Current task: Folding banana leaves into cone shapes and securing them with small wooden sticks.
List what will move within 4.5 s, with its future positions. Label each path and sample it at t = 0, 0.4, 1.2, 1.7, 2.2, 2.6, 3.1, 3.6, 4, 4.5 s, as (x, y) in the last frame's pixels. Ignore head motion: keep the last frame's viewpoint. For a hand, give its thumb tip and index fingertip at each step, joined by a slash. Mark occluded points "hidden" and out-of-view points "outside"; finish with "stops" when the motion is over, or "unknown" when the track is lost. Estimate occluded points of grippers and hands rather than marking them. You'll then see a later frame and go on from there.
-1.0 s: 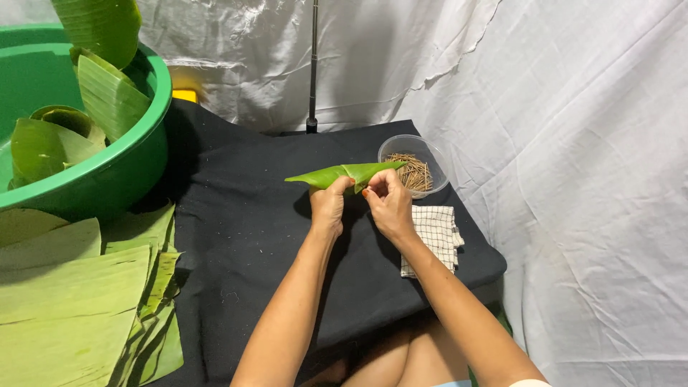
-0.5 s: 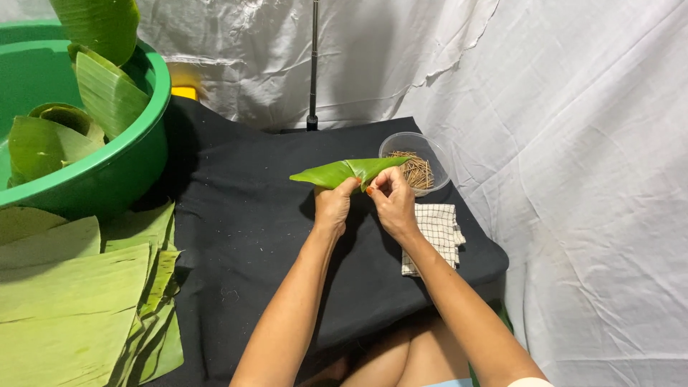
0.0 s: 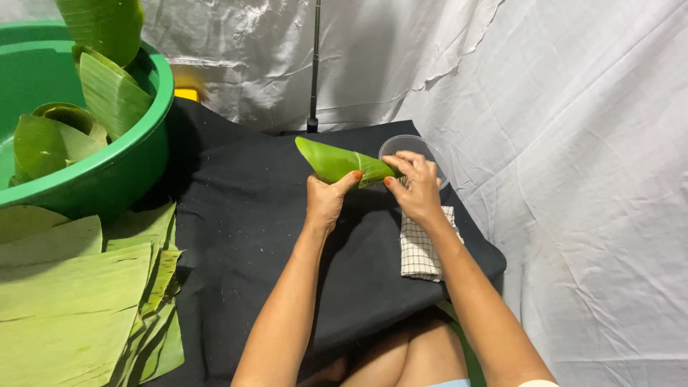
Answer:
green banana leaf cone: (344, 166) (342, 160) (379, 182) (380, 201) (326, 225) (295, 235) (311, 240) (319, 244) (315, 233) (300, 240)
left hand: (364, 177)/(349, 165) (349, 164)/(316, 145) (370, 187)/(364, 162) (355, 227)/(367, 184) (288, 265)/(291, 221) (262, 283)/(267, 231) (256, 257)/(262, 232) (258, 259)/(263, 233) (252, 250)/(253, 228) (249, 249)/(247, 228)
right hand: (384, 180)/(384, 158) (386, 198)/(385, 176) (394, 204)/(408, 192) (443, 186)/(410, 180) (371, 222)/(369, 190) (331, 238)/(331, 206) (346, 231)/(349, 202) (339, 239)/(337, 214) (332, 251)/(333, 225) (338, 235)/(327, 226)

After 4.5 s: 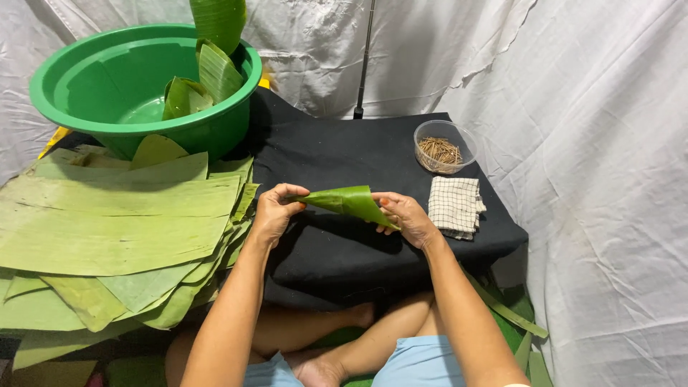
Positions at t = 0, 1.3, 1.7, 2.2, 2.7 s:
green banana leaf cone: (349, 203) (356, 204) (353, 198) (357, 193) (339, 169)
left hand: (309, 208)/(308, 192) (312, 206)/(315, 195) (309, 205)/(311, 189) (314, 204)/(317, 195) (281, 181)/(284, 173)
right hand: (381, 200)/(371, 195) (390, 196)/(388, 183) (388, 198)/(390, 193) (389, 195)/(387, 190) (372, 168)/(371, 162)

